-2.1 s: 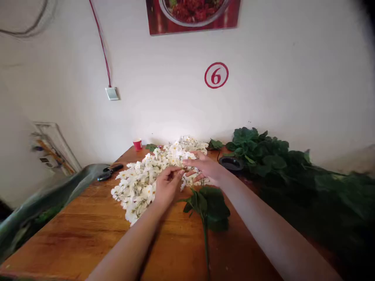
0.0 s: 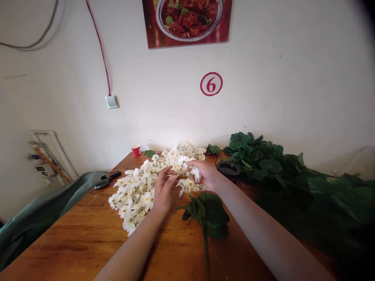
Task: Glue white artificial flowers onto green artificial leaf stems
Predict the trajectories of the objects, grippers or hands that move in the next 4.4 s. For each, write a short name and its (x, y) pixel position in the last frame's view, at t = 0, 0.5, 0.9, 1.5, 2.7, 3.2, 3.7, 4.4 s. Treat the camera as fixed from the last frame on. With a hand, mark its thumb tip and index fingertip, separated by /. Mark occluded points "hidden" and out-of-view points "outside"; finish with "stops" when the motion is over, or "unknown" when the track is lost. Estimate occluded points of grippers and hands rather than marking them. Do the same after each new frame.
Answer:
white flower sprig: (195, 173) (183, 185) (179, 184) (180, 189) (170, 190) (165, 193) (171, 181) (166, 185)
left hand: (173, 177)/(172, 167) (179, 183)/(174, 161) (172, 176)/(180, 168) (183, 181)/(187, 175) (175, 180)/(182, 172) (169, 185)/(178, 183) (171, 179)/(174, 167) (171, 177)/(183, 173)
right hand: (186, 163)/(187, 165) (173, 171)/(172, 179) (178, 166)/(166, 174) (177, 176)/(173, 180) (177, 181)/(171, 183) (169, 182)/(162, 190) (174, 179)/(169, 192) (176, 176)/(162, 188)

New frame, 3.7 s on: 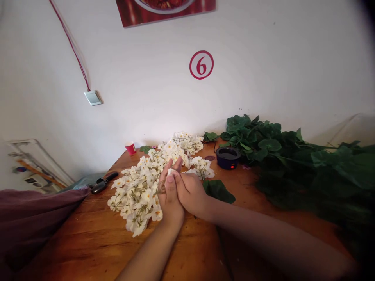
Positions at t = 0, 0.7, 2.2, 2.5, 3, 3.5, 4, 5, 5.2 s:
white flower sprig: (169, 177) (165, 182) (176, 187) (184, 174) (234, 132) (231, 135) (226, 142) (226, 146) (227, 143)
green leaf stem: (214, 196) (214, 196) (214, 196) (214, 196) (214, 196) (222, 202) (226, 209) (222, 204) (218, 204)
left hand: (169, 175)/(171, 161) (168, 172)/(182, 166) (167, 178)/(178, 165) unknown
right hand: (173, 174)/(169, 189) (174, 171)/(161, 185) (175, 174)/(173, 188) (188, 159)/(199, 174) (240, 123)/(263, 138) (228, 130)/(242, 137) (224, 137)/(230, 144) (226, 141)/(231, 148) (228, 136)/(232, 144)

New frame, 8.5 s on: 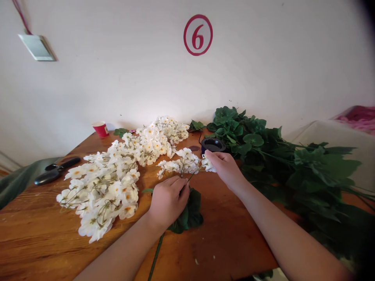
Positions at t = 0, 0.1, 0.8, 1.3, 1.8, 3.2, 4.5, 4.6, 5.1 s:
white flower sprig: (207, 162) (206, 161) (209, 161) (207, 163) (205, 164) (197, 165) (205, 164) stops
green leaf stem: (183, 213) (183, 214) (183, 216) (183, 216) (183, 216) (182, 212) (186, 220) stops
left hand: (187, 184)/(186, 191) (187, 184)/(186, 192) (189, 186)/(188, 193) (188, 186)/(186, 195) (187, 184)/(185, 193) (187, 180)/(190, 178) (195, 197)/(196, 202) stops
right hand: (206, 152)/(216, 167) (206, 151)/(212, 165) (203, 171)/(200, 154) (198, 173)/(199, 164) (194, 173)/(196, 165) (196, 171)/(195, 162) (198, 192)/(203, 197) (198, 193)/(202, 197) (198, 194)/(201, 200)

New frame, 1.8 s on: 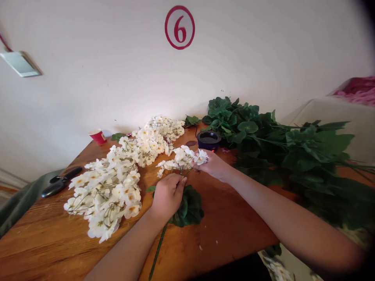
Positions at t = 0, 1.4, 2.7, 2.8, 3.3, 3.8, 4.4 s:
left hand: (185, 179)/(184, 188) (183, 175)/(185, 173) (190, 189)/(192, 194) stops
right hand: (190, 168)/(192, 160) (193, 165)/(192, 156) (193, 185)/(198, 188) (193, 185)/(198, 189) (193, 187)/(197, 192) (193, 185)/(196, 191) (193, 189)/(197, 193)

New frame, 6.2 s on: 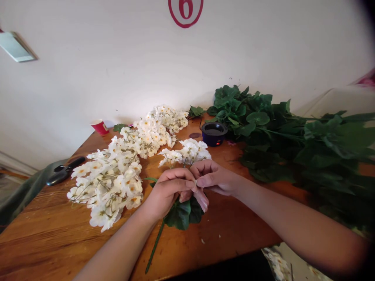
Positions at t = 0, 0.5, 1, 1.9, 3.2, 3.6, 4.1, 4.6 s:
left hand: (193, 184)/(194, 190) (194, 184)/(195, 191) (195, 184)/(195, 190) (194, 186)/(195, 192) (194, 188)/(196, 193) (197, 191)/(198, 196) stops
right hand: (197, 183)/(201, 186) (197, 184)/(202, 186) (197, 185)/(202, 186) (197, 184)/(202, 187) (199, 185)/(202, 190) (201, 188)/(206, 190) stops

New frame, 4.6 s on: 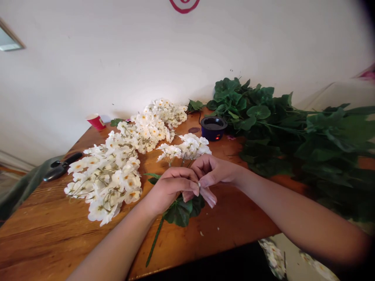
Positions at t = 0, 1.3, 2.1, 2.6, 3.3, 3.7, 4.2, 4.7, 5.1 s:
left hand: (196, 186)/(199, 193) (196, 179)/(195, 185) (196, 177)/(199, 184) (190, 174)/(196, 183) (183, 167)/(191, 177) (178, 164)/(187, 174) stops
right hand: (201, 185)/(205, 185) (199, 178)/(202, 180) (199, 179)/(201, 179) (196, 168)/(197, 182) (196, 172)/(197, 178) (202, 170)/(206, 176) (214, 152)/(220, 159) (218, 144)/(226, 153) (226, 138)/(233, 145)

